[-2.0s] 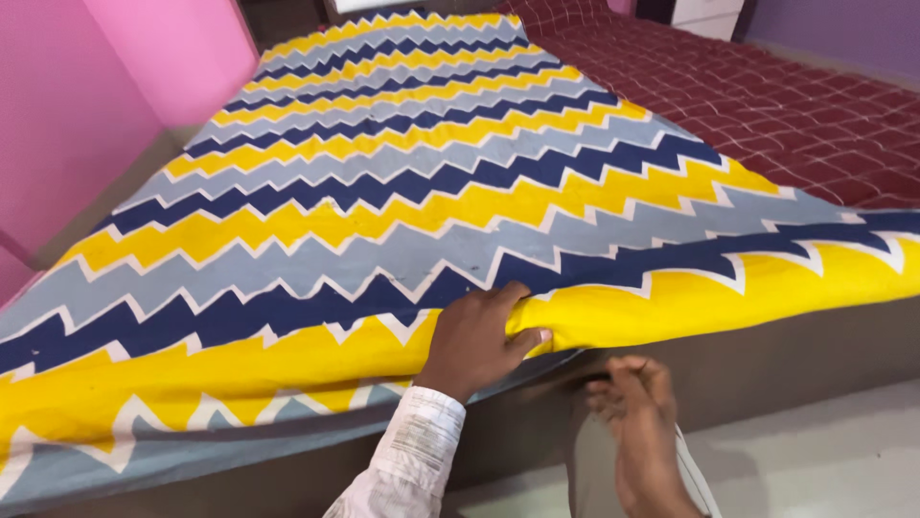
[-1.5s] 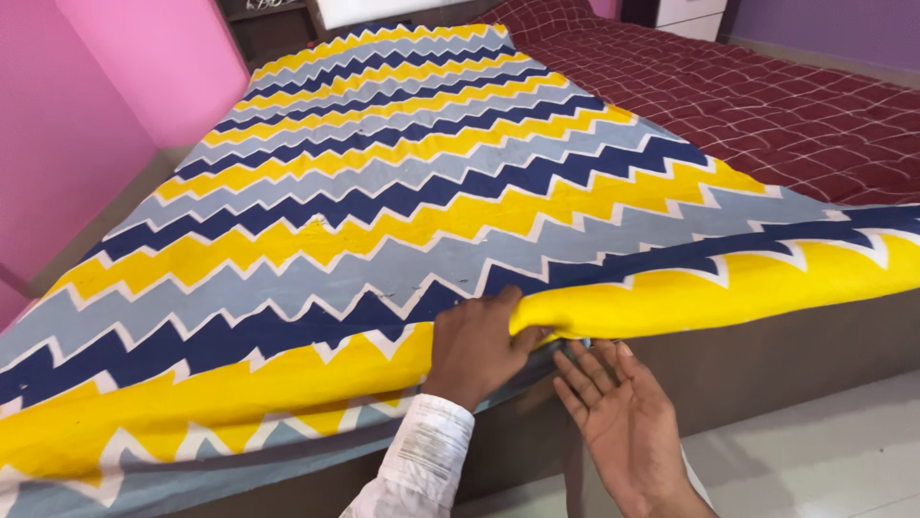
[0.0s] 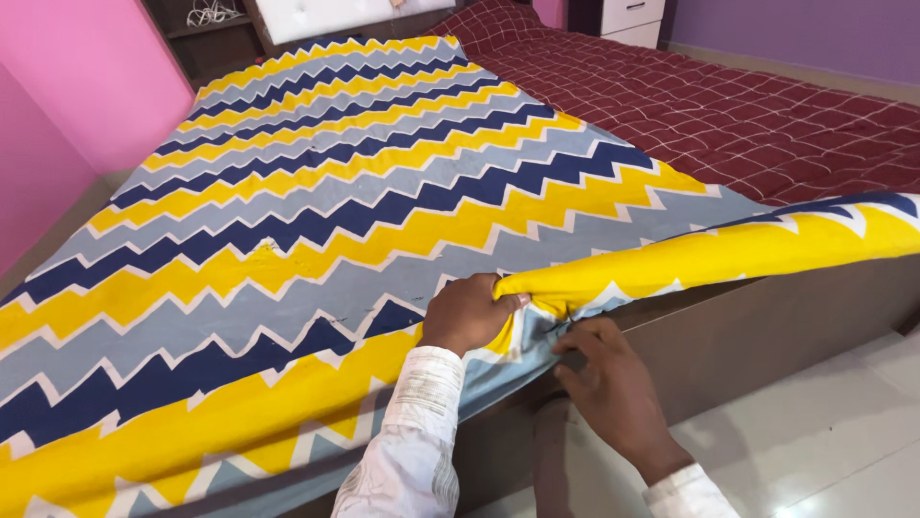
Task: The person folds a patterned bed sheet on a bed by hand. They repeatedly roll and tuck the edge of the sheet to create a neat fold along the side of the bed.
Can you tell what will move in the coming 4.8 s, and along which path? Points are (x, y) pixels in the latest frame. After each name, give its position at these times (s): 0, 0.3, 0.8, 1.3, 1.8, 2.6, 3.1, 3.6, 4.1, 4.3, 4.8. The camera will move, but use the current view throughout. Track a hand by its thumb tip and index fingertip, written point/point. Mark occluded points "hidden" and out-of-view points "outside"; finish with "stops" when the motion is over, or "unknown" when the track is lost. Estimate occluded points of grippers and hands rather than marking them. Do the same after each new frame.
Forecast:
yellow, blue and grey zigzag bed sheet: (367, 245) (362, 245) (361, 251) (360, 253) (361, 256) (357, 249) (370, 248) (374, 247) (387, 247) (385, 250) (373, 247)
left hand: (526, 298)/(505, 294) (527, 295)/(504, 292) (524, 297)/(503, 295) (526, 298)/(502, 295) (523, 297)/(501, 293) (509, 299)/(495, 281) (517, 304)/(493, 290) (515, 305)/(494, 281) (536, 304)/(513, 279) (536, 314)/(512, 285) (542, 327)/(510, 296)
right hand: (560, 373)/(560, 348) (565, 380)/(558, 329) (562, 378)/(558, 343) (569, 414)/(555, 377) (565, 406)/(554, 379) (545, 285)/(513, 278) (542, 271)/(512, 276) (545, 250)/(523, 255) (605, 260)/(552, 251) (603, 266)/(552, 261) (635, 287)/(580, 285)

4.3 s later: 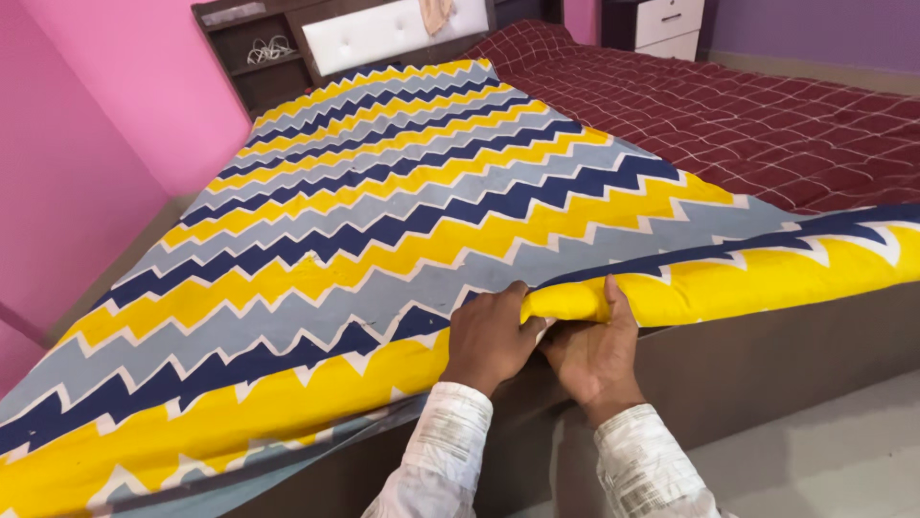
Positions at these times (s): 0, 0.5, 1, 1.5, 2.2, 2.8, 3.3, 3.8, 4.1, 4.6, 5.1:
yellow, blue and grey zigzag bed sheet: (410, 259) (399, 257) (400, 255) (399, 258) (397, 255) (407, 249) (416, 255) (418, 255) (414, 250) (409, 258) (385, 263)
left hand: (549, 320)/(527, 293) (555, 333)/(525, 303) (545, 356)/(536, 319) (541, 362)/(546, 328) (600, 367)/(588, 308) (594, 352)/(600, 312) (595, 350)/(602, 310) (649, 354)/(634, 305) (630, 356)/(628, 309) (627, 366)/(613, 299) (561, 370)/(557, 328)
right hand: (615, 276)/(568, 271) (645, 295)/(595, 294) (657, 302)/(606, 301) (633, 306)/(627, 290) (669, 308)/(678, 293) (701, 289)/(701, 271) (701, 262)/(706, 248) (735, 256)/(744, 244) (763, 248)/(767, 237) (730, 304)/(730, 295) (650, 336)/(676, 329)

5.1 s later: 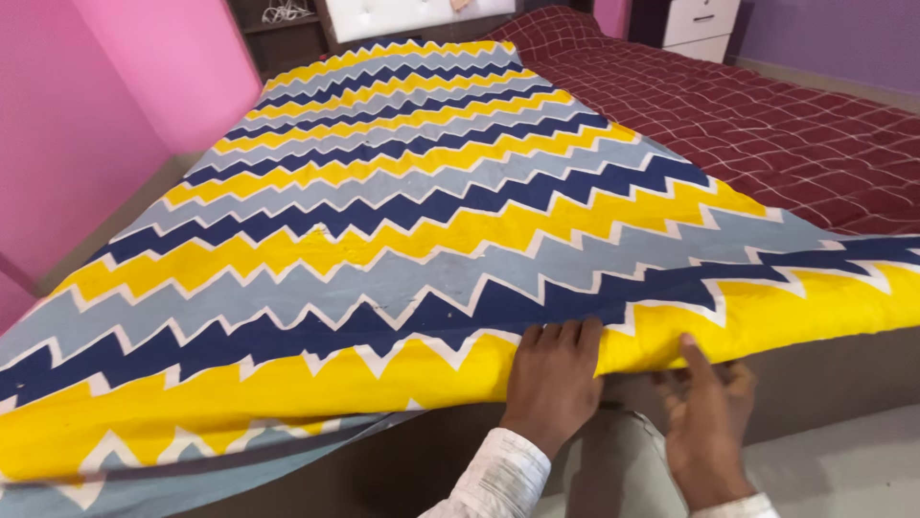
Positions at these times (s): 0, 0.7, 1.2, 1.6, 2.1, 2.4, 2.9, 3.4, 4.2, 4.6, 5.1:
yellow, blue and grey zigzag bed sheet: (417, 242) (404, 249) (392, 251) (358, 262) (375, 256) (381, 257) (416, 246) (391, 253) (328, 262) (322, 263) (348, 261)
left hand: (593, 372)/(593, 329) (517, 386)/(496, 346) (506, 408)/(480, 339) (481, 399)/(456, 347) (462, 411)/(434, 358) (459, 413)/(433, 360) (461, 393)/(434, 349) (456, 398)/(426, 352) (452, 418)/(419, 374) (449, 417)/(418, 370) (459, 406)/(433, 369)
right hand: (689, 348)/(715, 343) (608, 325)/(586, 318) (627, 364)/(604, 353) (581, 348)/(564, 338) (636, 380)/(649, 373) (508, 335)/(516, 311) (499, 346)/(515, 343) (493, 348)/(509, 343) (494, 345)/(515, 350) (497, 348)/(515, 351) (498, 345)/(513, 341)

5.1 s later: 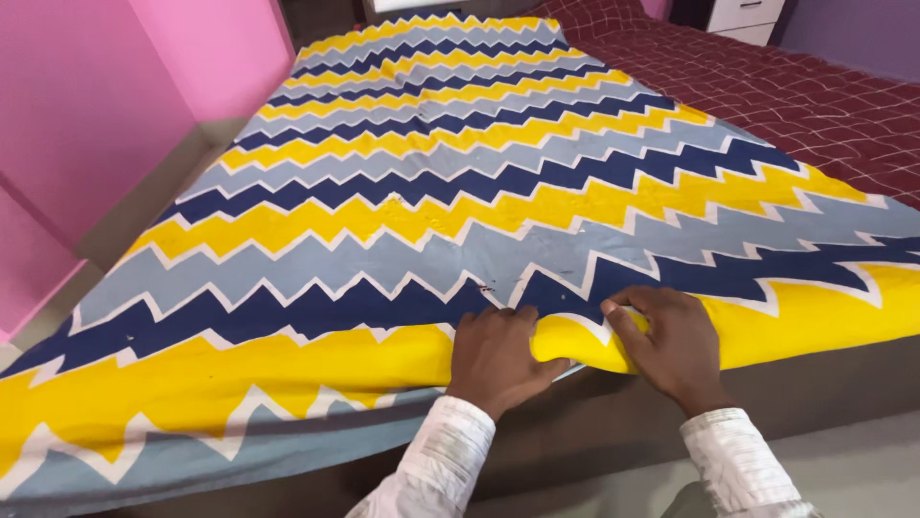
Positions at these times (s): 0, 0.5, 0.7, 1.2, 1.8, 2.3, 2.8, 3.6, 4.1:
yellow, blue and grey zigzag bed sheet: (446, 219) (468, 212) (472, 213) (477, 217) (474, 212) (471, 212) (477, 211) stops
left hand: (566, 366)/(532, 330) (601, 343)/(584, 286) (606, 324)/(575, 299) (589, 303)/(573, 279) (607, 307)/(585, 285) (602, 305)/(582, 285) (640, 330)/(598, 291) (627, 313)/(622, 268) (641, 308)/(622, 286)
right hand: (608, 306)/(616, 303) (715, 344)/(704, 336) (708, 339)/(684, 330) (602, 367)/(601, 344) (609, 374)/(621, 357) (616, 378)/(625, 354) (619, 367)/(629, 344) (652, 360)/(646, 350) (682, 315)/(648, 304)

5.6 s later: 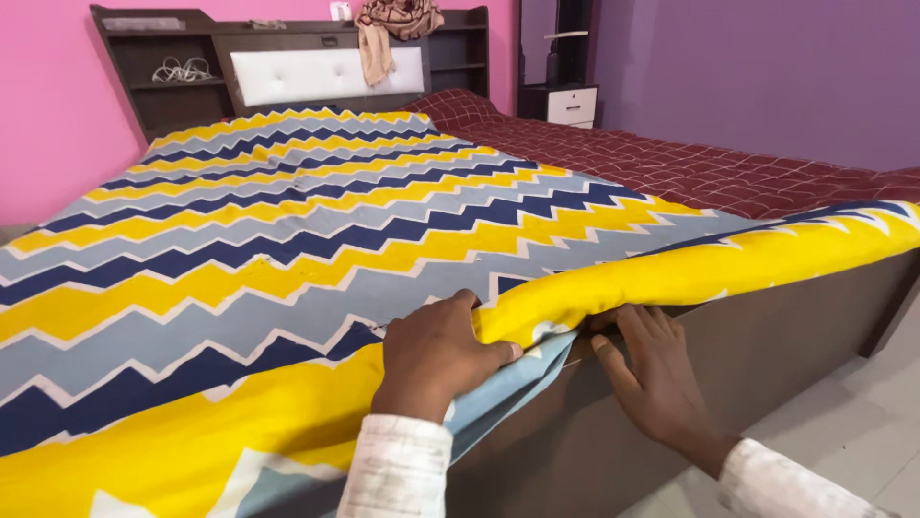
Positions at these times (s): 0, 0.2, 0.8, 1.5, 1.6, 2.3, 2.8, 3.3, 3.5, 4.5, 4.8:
yellow, blue and grey zigzag bed sheet: (352, 273) (356, 282) (374, 263) (384, 260) (381, 262) (392, 259) (398, 263) (394, 260) (396, 260) (384, 268) (393, 266)
left hand: (516, 358)/(474, 321) (508, 345)/(483, 303) (514, 331)/(476, 313) (550, 335)/(501, 294) (539, 335)/(498, 293) (558, 322)/(503, 295) (572, 326)/(510, 294) (542, 337)/(508, 292) (539, 337)/(507, 287) (552, 329)/(511, 294) (555, 339)/(507, 285)
right hand: (598, 345)/(603, 325) (598, 345)/(600, 328) (605, 331)/(588, 301) (580, 366)/(562, 329) (577, 369)/(562, 335) (605, 351)/(581, 326) (595, 382)/(578, 344) (607, 428)/(587, 354) (603, 393)/(590, 330) (579, 400)/(574, 361) (607, 372)/(601, 336)

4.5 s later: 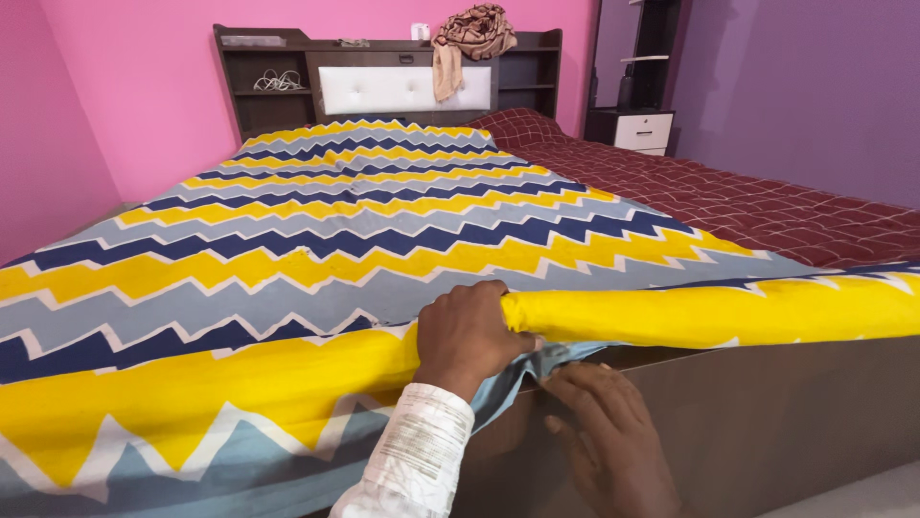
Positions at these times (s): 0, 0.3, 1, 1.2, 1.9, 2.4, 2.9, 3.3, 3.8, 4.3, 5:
yellow, blue and grey zigzag bed sheet: (385, 266) (391, 265) (378, 259) (381, 260) (392, 261) (377, 261) (395, 262) (348, 267) (360, 270) (317, 274) (358, 267)
left hand: (541, 347)/(508, 307) (538, 356)/(506, 298) (514, 319)/(487, 281) (516, 325)/(491, 281) (518, 323)/(492, 278) (510, 324)/(484, 282) (491, 356)/(462, 301) (460, 349)/(433, 307) (458, 337)/(435, 301) (423, 352)/(409, 298) (343, 390)/(310, 331)
right hand: (557, 422)/(554, 382) (586, 398)/(585, 361) (556, 367)/(556, 361) (534, 364)/(540, 367) (551, 351)/(549, 332) (567, 394)/(553, 344) (528, 396)/(509, 357) (485, 420)/(472, 376) (490, 408)/(494, 378) (472, 430)/(455, 380) (456, 429)/(469, 390)

